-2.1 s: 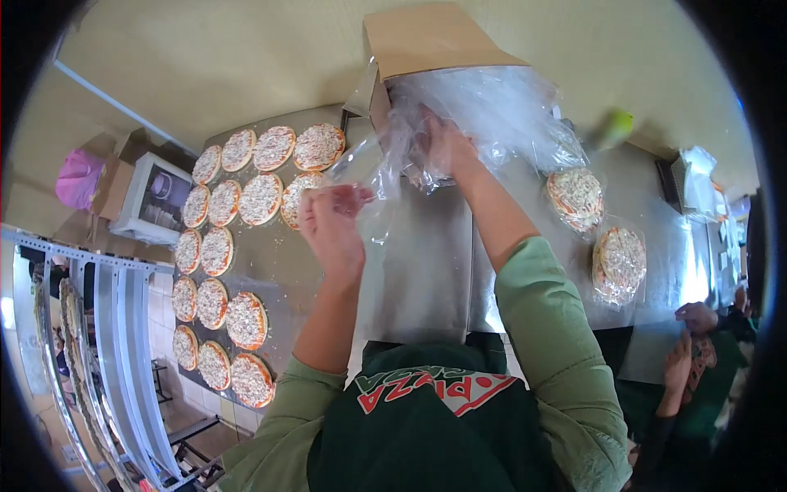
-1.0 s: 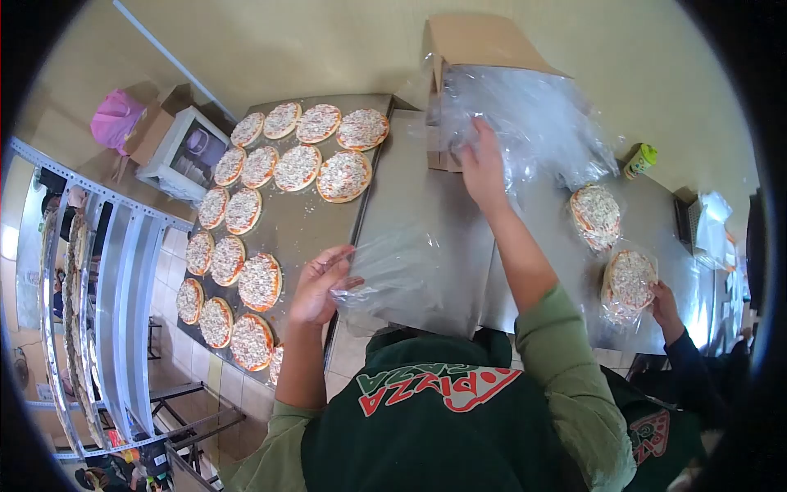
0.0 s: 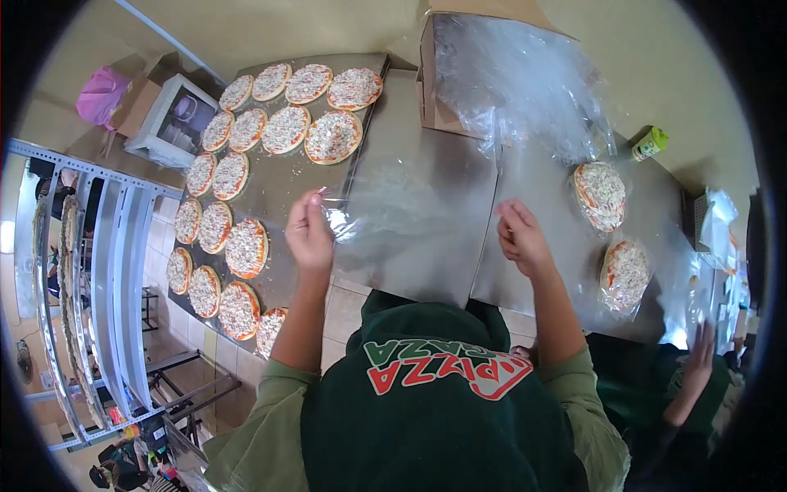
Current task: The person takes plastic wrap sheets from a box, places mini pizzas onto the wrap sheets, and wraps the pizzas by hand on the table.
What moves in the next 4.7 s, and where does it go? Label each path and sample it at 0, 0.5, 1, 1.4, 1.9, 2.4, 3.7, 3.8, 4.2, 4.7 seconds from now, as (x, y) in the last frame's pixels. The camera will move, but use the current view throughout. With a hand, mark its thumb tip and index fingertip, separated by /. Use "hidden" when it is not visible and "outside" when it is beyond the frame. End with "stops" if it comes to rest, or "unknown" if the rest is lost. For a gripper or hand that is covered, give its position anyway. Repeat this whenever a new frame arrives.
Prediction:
clear plastic wrap sheet: (412, 215) (420, 241) (436, 230) (447, 244) (454, 251) (487, 252) (473, 260) (473, 260) (473, 260) (465, 262)
mini cheese pizza: (246, 248) (246, 248) (246, 248) (246, 248) (246, 248) (246, 248) (239, 232) (243, 225) (447, 236) (491, 249)
left hand: (314, 198)/(325, 195) (409, 297)/(425, 290) (379, 202)/(385, 207) (424, 212)/(424, 236) (393, 232)/(399, 244) (467, 277)/(469, 229) (223, 268)/(229, 229) (219, 259)/(226, 219) (390, 208)/(437, 214) (441, 222)/(433, 216)
right hand: (501, 205)/(486, 219) (440, 233)/(433, 231) (467, 225)/(466, 223) (475, 240)/(475, 239) (546, 249)/(547, 249) (570, 257)/(576, 251) (517, 261)/(520, 239) (520, 262)/(529, 240) (539, 274)/(556, 256) (441, 296)/(444, 281)

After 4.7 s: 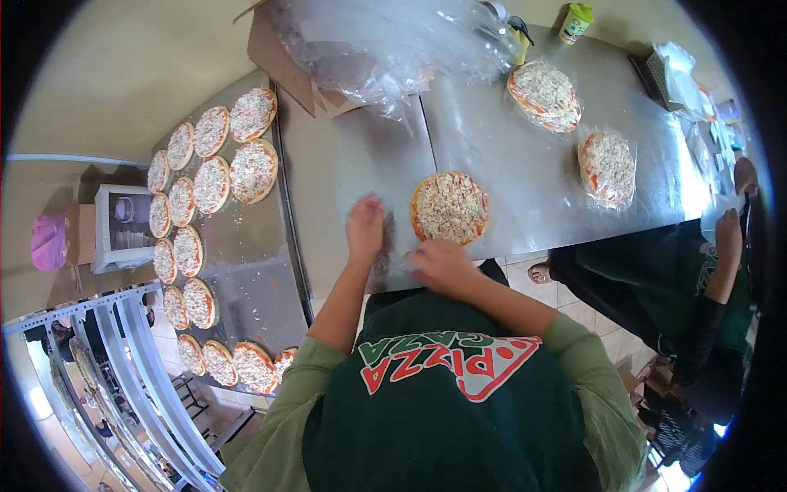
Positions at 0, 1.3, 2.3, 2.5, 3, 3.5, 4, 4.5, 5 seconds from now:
clear plastic wrap sheet: (443, 219) (449, 207) (457, 206) (560, 166) (607, 165) stops
mini cheese pizza: (449, 208) (460, 208) (464, 208) (566, 166) (606, 163) stops
clear plastic wrap sheet: hidden hidden hidden hidden hidden (324, 127) (342, 115) (310, 125) (295, 224)
left hand: (384, 205)/(377, 200) (438, 223)/(441, 193) (412, 202)/(413, 205) (447, 178)/(417, 157) (393, 72)/(362, 66) (281, 91)/(311, 78) (314, 89)/(323, 92) (304, 143)/(299, 157) (219, 280)/(213, 253)
right hand: (419, 278)/(414, 262) (460, 237)/(454, 213) (489, 205)/(478, 188) (597, 174)/(583, 165) (558, 120)/(561, 94) (338, 87)/(335, 46) (380, 114)/(357, 86) (334, 54)/(338, 32) (329, 57)/(307, 53)

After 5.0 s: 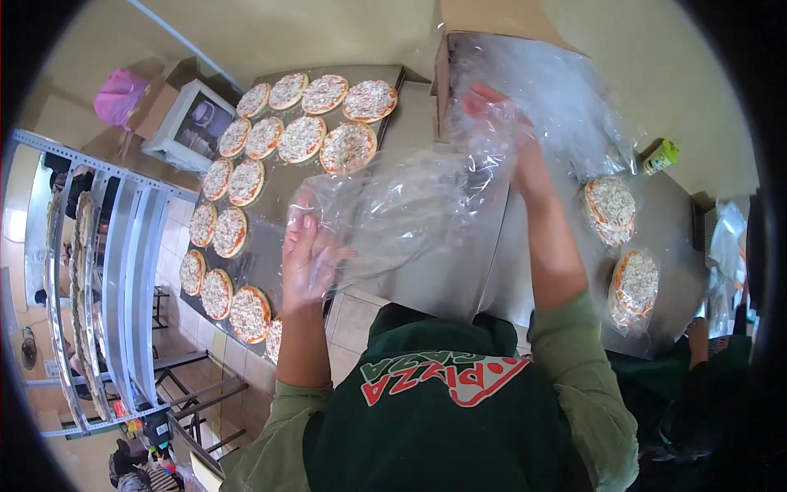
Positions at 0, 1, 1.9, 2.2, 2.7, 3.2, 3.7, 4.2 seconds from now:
clear plastic wrap sheet: (400, 209) (424, 199) (400, 242) (403, 228) (417, 232) (454, 266) (471, 264) (493, 269)
left hand: (311, 216)/(312, 192) (296, 188)/(305, 185) (342, 218)/(363, 216) (375, 227)/(373, 207) (403, 223)/(404, 224) (424, 230)/(421, 253) (400, 242)/(404, 253) (460, 297)/(462, 246)
right hand: (500, 106)/(475, 88) (531, 179)/(530, 161) (436, 197)/(430, 175) (464, 223)/(452, 210) (426, 232)/(419, 219) (490, 241)/(489, 248) (552, 256)/(548, 259) (562, 263)/(566, 261)

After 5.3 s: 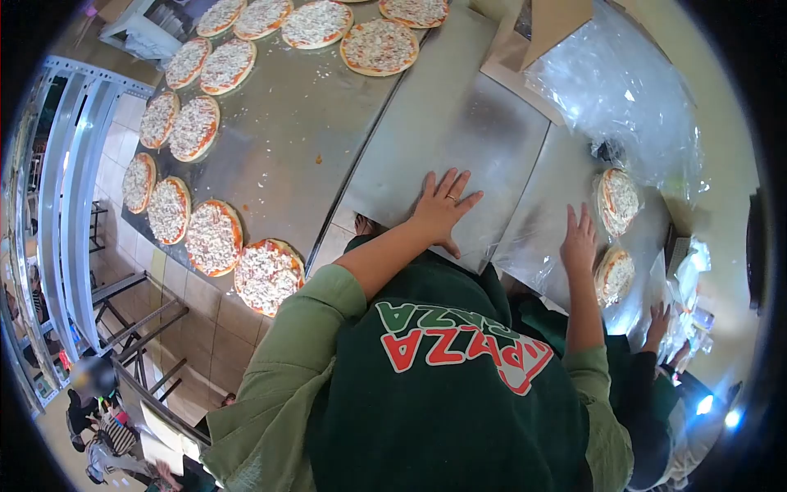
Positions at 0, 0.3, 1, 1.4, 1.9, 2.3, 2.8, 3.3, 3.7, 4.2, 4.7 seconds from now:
clear plastic wrap sheet: (504, 228) (504, 228) (504, 228) (504, 228) (504, 228) (521, 224) (525, 220) (543, 234) (542, 237) (567, 244) (528, 221)
mini cheese pizza: (269, 277) (269, 277) (267, 270) (304, 239) (522, 226) (520, 218) stops
left hand: (454, 253)/(481, 193) (395, 219)/(380, 186) (235, 324)/(260, 289) (258, 263)/(289, 213) (502, 175)/(532, 206) (493, 180)/(483, 168) (495, 144)/(485, 151) (509, 245)/(535, 205) (541, 255)/(571, 233) (573, 231)/(605, 190) (516, 211)/(533, 190)
right hand: (569, 233)/(571, 205) (524, 220)/(540, 198) (537, 232)/(554, 211) (538, 249)/(561, 225) (549, 265)/(572, 239) (519, 258)/(526, 239) (479, 242)/(478, 240) (530, 265)/(530, 269) (556, 264)/(558, 268) (576, 268)/(579, 268) (490, 254)/(495, 251)

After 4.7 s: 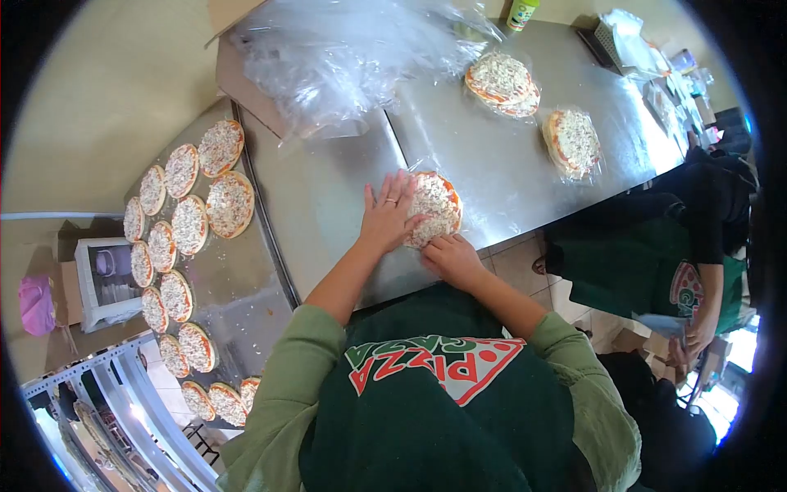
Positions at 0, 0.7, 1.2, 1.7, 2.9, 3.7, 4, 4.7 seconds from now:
clear plastic wrap sheet: (428, 209) (522, 163) (573, 139) stops
mini cheese pizza: (427, 209) (525, 161) (572, 136) stops
clear plastic wrap sheet: hidden hidden hidden (311, 113) (268, 155) (239, 276) (290, 248) (406, 184)
left hand: (415, 210)/(409, 181) (462, 164)/(452, 154) (367, 114)/(313, 117) (295, 99)/(298, 91) (216, 205)/(226, 194) (167, 289)/(170, 260) (210, 254)/(215, 225) (462, 230)/(464, 191)
right hand: (428, 262)/(430, 255) (555, 148)/(544, 139) (563, 129)/(574, 109) (322, 149)/(313, 137) (335, 73)/(314, 59) (265, 81)/(259, 66) (326, 208)/(311, 212) (491, 179)/(483, 162)

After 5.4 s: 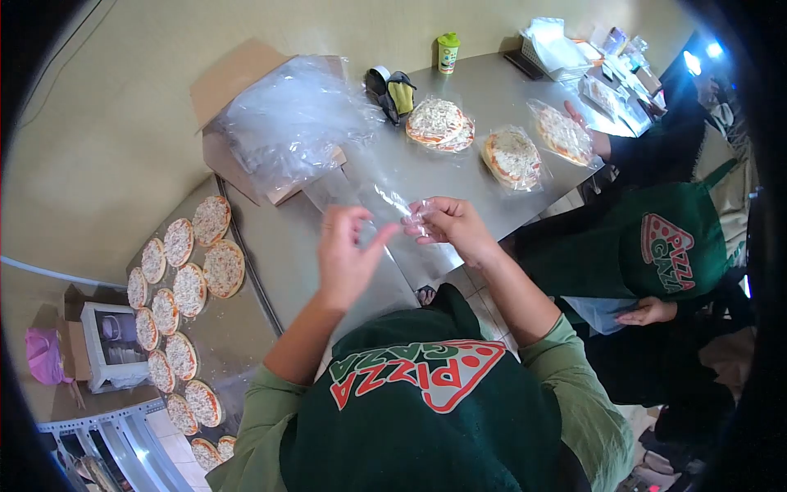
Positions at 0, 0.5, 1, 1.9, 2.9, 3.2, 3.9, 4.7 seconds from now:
clear plastic wrap sheet: (375, 209) (394, 226) (387, 227) (411, 246) (395, 245) stops
mini cheese pizza: (204, 403) (204, 403) (204, 403) (204, 403) (204, 403) (204, 403) (265, 355) (356, 280)
left hand: (385, 226)/(361, 215) (400, 226)/(400, 219) (353, 215)/(365, 231) (396, 288)/(374, 251) (240, 337)/(237, 337) (237, 327)/(239, 320) (227, 317)/(235, 305) (310, 276)/(337, 258)
right hand: (424, 209)/(410, 211) (415, 230)/(418, 219) (414, 212)/(405, 208) (459, 207)/(457, 205) (429, 246)/(422, 229) (430, 245)/(423, 228) (429, 238)/(425, 230) (453, 212)/(455, 192)

